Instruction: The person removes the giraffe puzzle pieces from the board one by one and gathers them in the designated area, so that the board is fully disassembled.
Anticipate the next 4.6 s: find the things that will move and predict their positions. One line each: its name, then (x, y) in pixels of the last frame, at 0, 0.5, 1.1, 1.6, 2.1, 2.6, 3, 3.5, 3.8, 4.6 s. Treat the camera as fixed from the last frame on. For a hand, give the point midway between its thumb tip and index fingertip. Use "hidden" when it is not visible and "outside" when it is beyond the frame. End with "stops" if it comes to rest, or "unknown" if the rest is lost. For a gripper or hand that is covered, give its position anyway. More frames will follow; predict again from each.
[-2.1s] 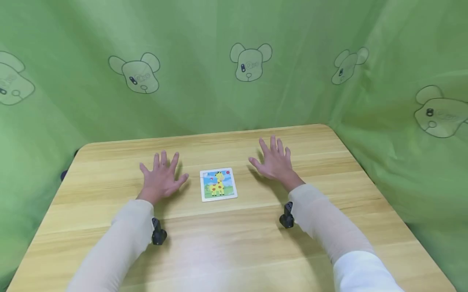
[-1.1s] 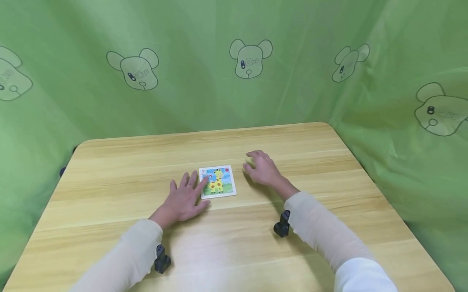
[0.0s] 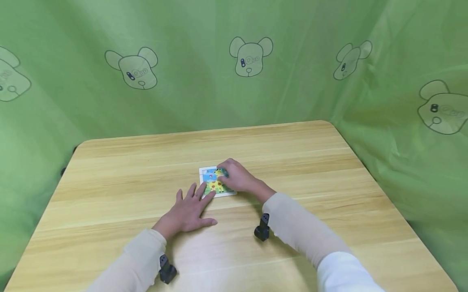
blue sky puzzle piece with cloud: (207, 172) (207, 172) (207, 172) (207, 172) (207, 172) (206, 172) (207, 172) (206, 173) (207, 172) (222, 167)
right hand: (229, 172) (222, 173) (219, 173) (218, 173) (218, 173) (218, 173) (218, 172) (217, 173) (217, 172) (230, 166)

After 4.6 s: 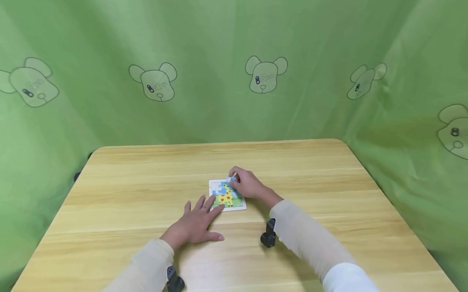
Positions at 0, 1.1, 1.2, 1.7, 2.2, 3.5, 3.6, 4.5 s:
blue sky puzzle piece with cloud: (233, 179) (257, 180) stops
right hand: (241, 179) (266, 180) (266, 180) (266, 180) (267, 179) (236, 185) stops

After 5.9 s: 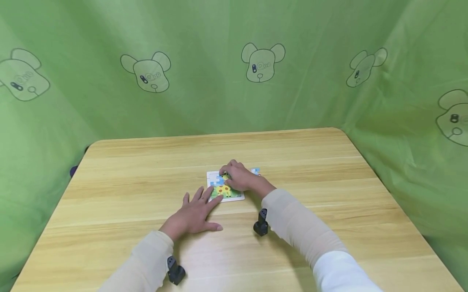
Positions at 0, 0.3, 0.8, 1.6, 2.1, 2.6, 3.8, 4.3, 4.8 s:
giraffe head puzzle piece: (224, 177) (224, 177) (224, 177) (224, 174) (225, 176) (232, 170) (270, 171) stops
right hand: (233, 178) (232, 178) (232, 178) (233, 174) (234, 175) (243, 170) (280, 169) stops

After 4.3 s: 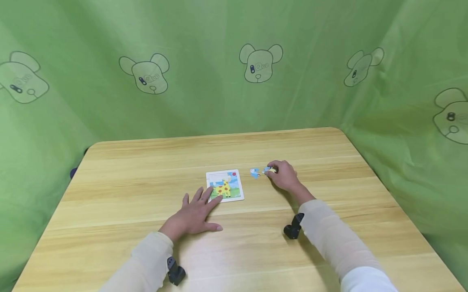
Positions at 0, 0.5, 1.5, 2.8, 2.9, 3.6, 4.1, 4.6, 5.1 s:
blue puzzle piece with red sun: (233, 174) (233, 174) (233, 174) (233, 177) (233, 176) (233, 175) (234, 173) (236, 172) (253, 165)
right hand: (278, 169) (277, 169) (257, 169) (241, 180) (241, 180) (241, 175) (241, 175) (246, 171) (263, 165)

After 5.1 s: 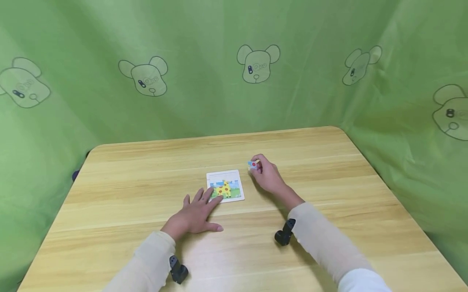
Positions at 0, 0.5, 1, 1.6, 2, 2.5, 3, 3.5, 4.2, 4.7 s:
blue puzzle piece with red sun: (252, 165) (275, 159) (283, 166) (283, 168) stops
right hand: (263, 165) (283, 159) (293, 164) (294, 165) (293, 166) (294, 167) (283, 163) (261, 167) (232, 180) (230, 185)

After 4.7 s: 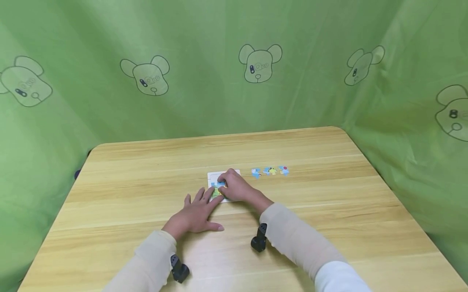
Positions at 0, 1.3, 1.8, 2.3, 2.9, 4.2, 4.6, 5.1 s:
blue and green puzzle piece: (216, 185) (216, 185) (216, 185) (216, 185) (216, 186) (238, 181) (253, 182) (258, 181)
right hand: (231, 184) (230, 185) (230, 185) (229, 185) (229, 185) (251, 179) (265, 180) (270, 181)

